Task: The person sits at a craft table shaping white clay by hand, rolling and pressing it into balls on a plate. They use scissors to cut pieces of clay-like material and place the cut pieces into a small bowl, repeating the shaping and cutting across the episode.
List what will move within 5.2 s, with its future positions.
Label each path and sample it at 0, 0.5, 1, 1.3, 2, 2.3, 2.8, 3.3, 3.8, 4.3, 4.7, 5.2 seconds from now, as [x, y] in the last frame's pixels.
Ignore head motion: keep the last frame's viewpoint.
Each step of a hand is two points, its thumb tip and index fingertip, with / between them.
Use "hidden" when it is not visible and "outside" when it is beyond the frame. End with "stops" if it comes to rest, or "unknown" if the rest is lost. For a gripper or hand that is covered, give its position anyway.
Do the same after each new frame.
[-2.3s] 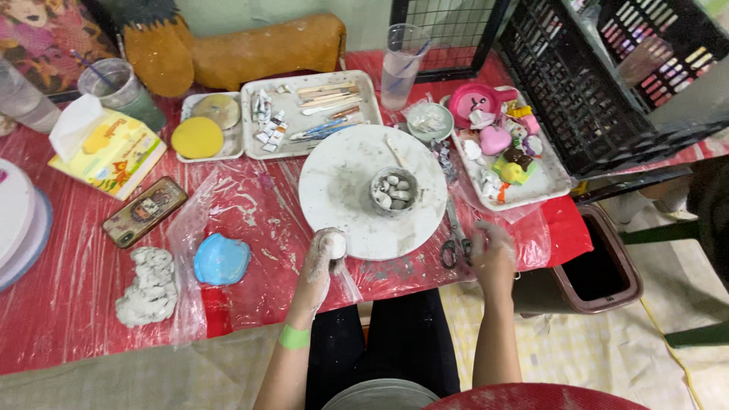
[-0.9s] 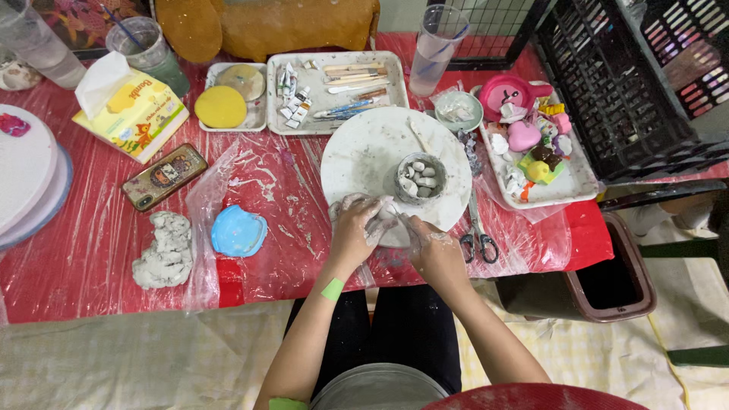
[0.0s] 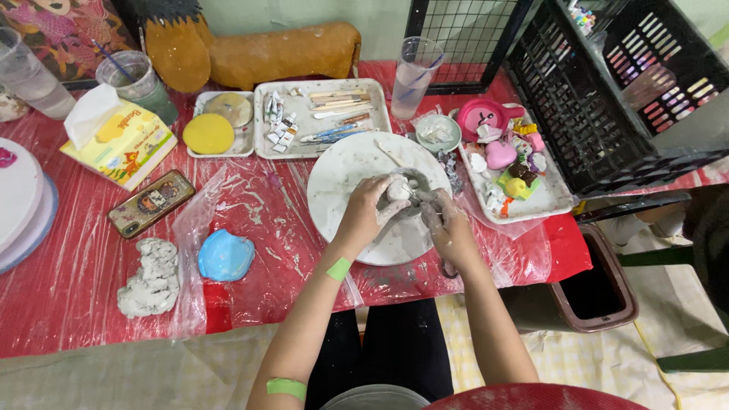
white clay ball: [398, 190] [360, 201] [378, 186] [374, 192] [357, 204] [368, 203] [359, 201] [355, 201] [357, 202] [359, 206] stops
black-handled scissors: [450, 266] [450, 266] [467, 248] [474, 244] [402, 224] [387, 233] [374, 233] [368, 229] [372, 230] [373, 239] [379, 231] [381, 236]
small bowl of clay pieces: [410, 189] [410, 189] [410, 189] [410, 190] [395, 198] stops
thin wooden-handled sculpting tool: [419, 198] [481, 225] [488, 241] stops
left hand: [407, 203]/[397, 176] [371, 209]/[360, 187] [414, 225]/[376, 165] [394, 214]/[383, 171] [361, 216]/[350, 191] [373, 215]/[364, 198] [365, 211]/[350, 190] [360, 207]/[346, 192] [364, 205]/[347, 193] [367, 208]/[351, 200] stops
right hand: [425, 208]/[423, 195] [481, 231]/[485, 214] [448, 266]/[475, 248] [459, 265]/[468, 243] [406, 237]/[387, 246] [372, 255]/[363, 245] [359, 255]/[352, 250] [370, 236]/[339, 251] [373, 239]/[346, 260] [361, 247]/[350, 263] [375, 242]/[351, 243] [370, 242]/[357, 264]

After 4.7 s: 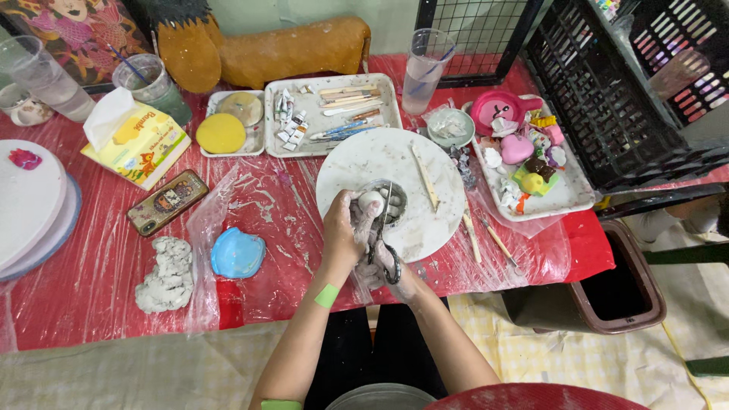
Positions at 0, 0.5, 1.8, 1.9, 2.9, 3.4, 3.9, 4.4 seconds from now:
white clay ball: [370, 204] [371, 203] [380, 202] [380, 201] [389, 203] stops
black-handled scissors: [382, 233] [383, 239] [392, 243] [393, 243] [405, 245] stops
left hand: [377, 203]/[361, 197] [377, 204]/[364, 198] [391, 202]/[372, 193] [390, 202]/[372, 194] [395, 206]/[382, 195] [395, 206]/[383, 197] [390, 205]/[387, 194] [394, 207]/[383, 190]
right hand: [383, 241]/[360, 241] [379, 242]/[366, 263] [383, 247]/[373, 264] [383, 246]/[374, 265] [392, 245]/[378, 259] [386, 247]/[369, 255] [392, 248]/[381, 269] [382, 242]/[379, 271]

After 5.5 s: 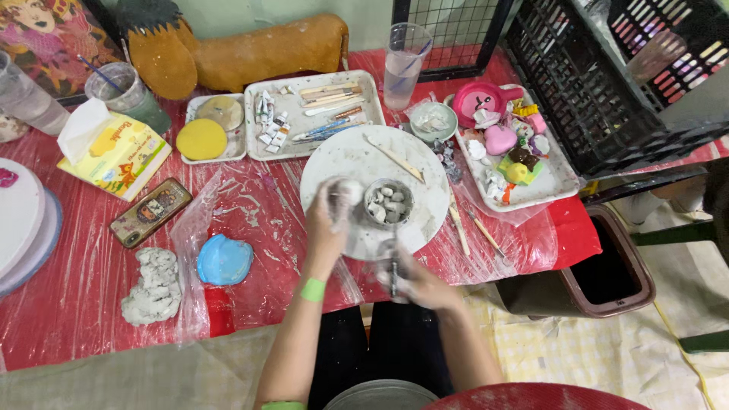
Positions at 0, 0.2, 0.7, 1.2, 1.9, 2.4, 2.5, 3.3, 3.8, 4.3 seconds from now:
black-handled scissors: [394, 264] [453, 204] [436, 172] [448, 165] stops
round yellow sponge: [200, 140] [200, 140] [200, 140] [203, 123] [317, 105] [406, 33] [403, 39] [412, 22] [421, 13] [402, 167]
left hand: [349, 194]/[344, 182] [343, 205]/[327, 177] [265, 169]/[251, 158] [189, 116]/[171, 108] [295, 105]/[289, 96] [337, 150]/[329, 131] [327, 148]/[318, 129] [382, 217]/[368, 160] [387, 225]/[375, 167] [385, 227]/[370, 176]
right hand: [387, 273]/[380, 253] [456, 241]/[467, 205] [456, 215]/[460, 190] [483, 188]/[503, 189] [397, 110]/[392, 90] [415, 11]/outside [410, 31]/[414, 6] outside outside [399, 126]/[388, 135]

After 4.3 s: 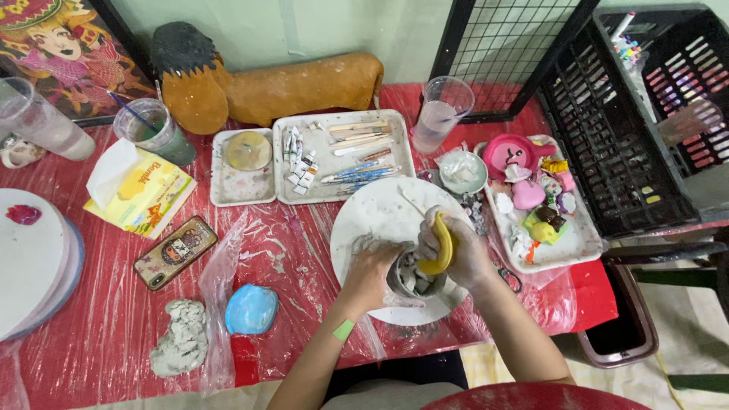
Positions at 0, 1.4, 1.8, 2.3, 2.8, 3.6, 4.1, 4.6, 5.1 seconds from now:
round yellow sponge: [439, 244] [441, 248] [478, 195] [456, 86] [459, 82] [423, 233] [422, 232] [426, 244] [440, 226]
small bowl of clay pieces: [416, 273] [417, 273] [417, 271] [408, 258] stops
left hand: [418, 303]/[404, 247] [413, 292]/[403, 246] [422, 303]/[404, 244] [416, 293]/[392, 236] [417, 293]/[393, 234] [411, 291]/[385, 237] [413, 291]/[389, 233] stops
right hand: [444, 216]/[432, 223] [444, 222]/[434, 229] [466, 195]/[476, 173] [458, 78]/[467, 63] [464, 57]/[470, 52] [428, 213]/[419, 206] [421, 215]/[414, 216] [421, 226]/[418, 232] [431, 232]/[431, 203]

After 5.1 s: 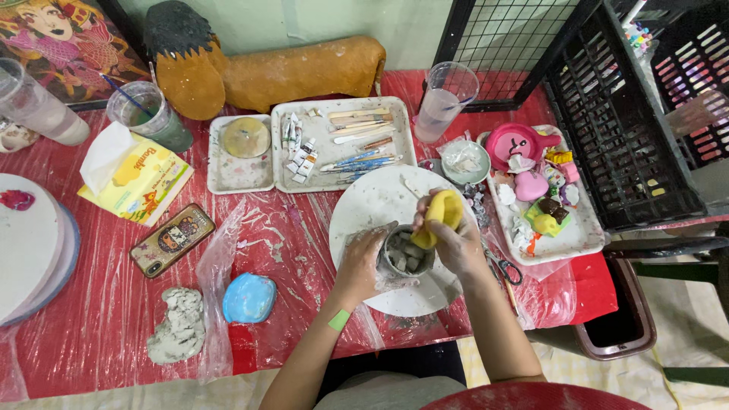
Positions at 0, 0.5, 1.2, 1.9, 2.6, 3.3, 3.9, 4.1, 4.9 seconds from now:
white clay ball: hidden hidden [375, 261] [329, 249] [304, 268] [302, 278] [334, 314] [313, 321] [364, 265]
round yellow sponge: [440, 216] [417, 232] [408, 226] [402, 214] [283, 244] stops
left hand: [414, 283]/[390, 226] [410, 283]/[391, 225] [403, 274]/[387, 225] [337, 256]/[326, 233] [317, 275]/[297, 257] [314, 273]/[307, 263] [348, 312]/[344, 301] [333, 321]/[330, 309] [386, 260]/[377, 254]
right hand: [430, 222]/[431, 193] [422, 209]/[421, 239] [410, 213]/[407, 234] [406, 212]/[414, 194] [464, 252]/[474, 237] [434, 280]/[438, 257] [462, 310]/[464, 294] [458, 304]/[461, 292] [466, 300]/[465, 290]

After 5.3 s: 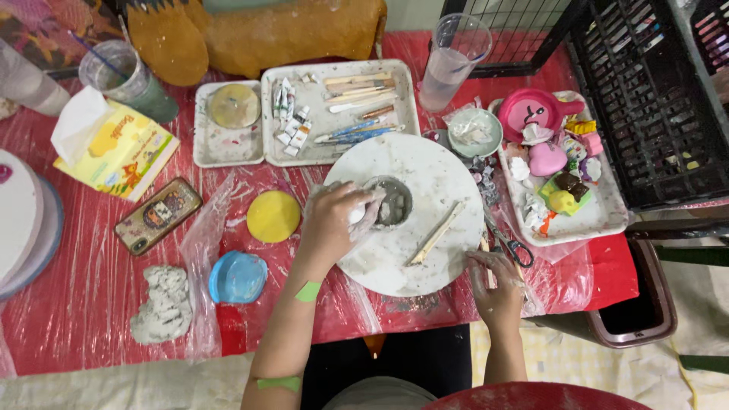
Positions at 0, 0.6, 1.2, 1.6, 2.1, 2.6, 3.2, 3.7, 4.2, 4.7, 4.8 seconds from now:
white clay ball: [357, 212] [354, 224] [359, 189] [363, 196] [359, 199] [373, 210] stops
black-handled scissors: [508, 244] [508, 244] [504, 243] [533, 276] [395, 258] [386, 252] stops
left hand: [376, 205]/[374, 197] [368, 224]/[367, 211] [375, 204]/[354, 167] [375, 210]/[355, 180] [371, 213]/[351, 185] [380, 228]/[372, 193] [380, 222]/[373, 191] stops
right hand: [474, 262]/[473, 253] [472, 253]/[476, 241] [509, 258]/[525, 241] [521, 285]/[530, 263] [414, 279]/[384, 276] [388, 269]/[373, 268] [397, 257]/[364, 264] [383, 255]/[365, 266] [389, 249]/[354, 255] [401, 250]/[356, 258] [392, 251]/[361, 263]

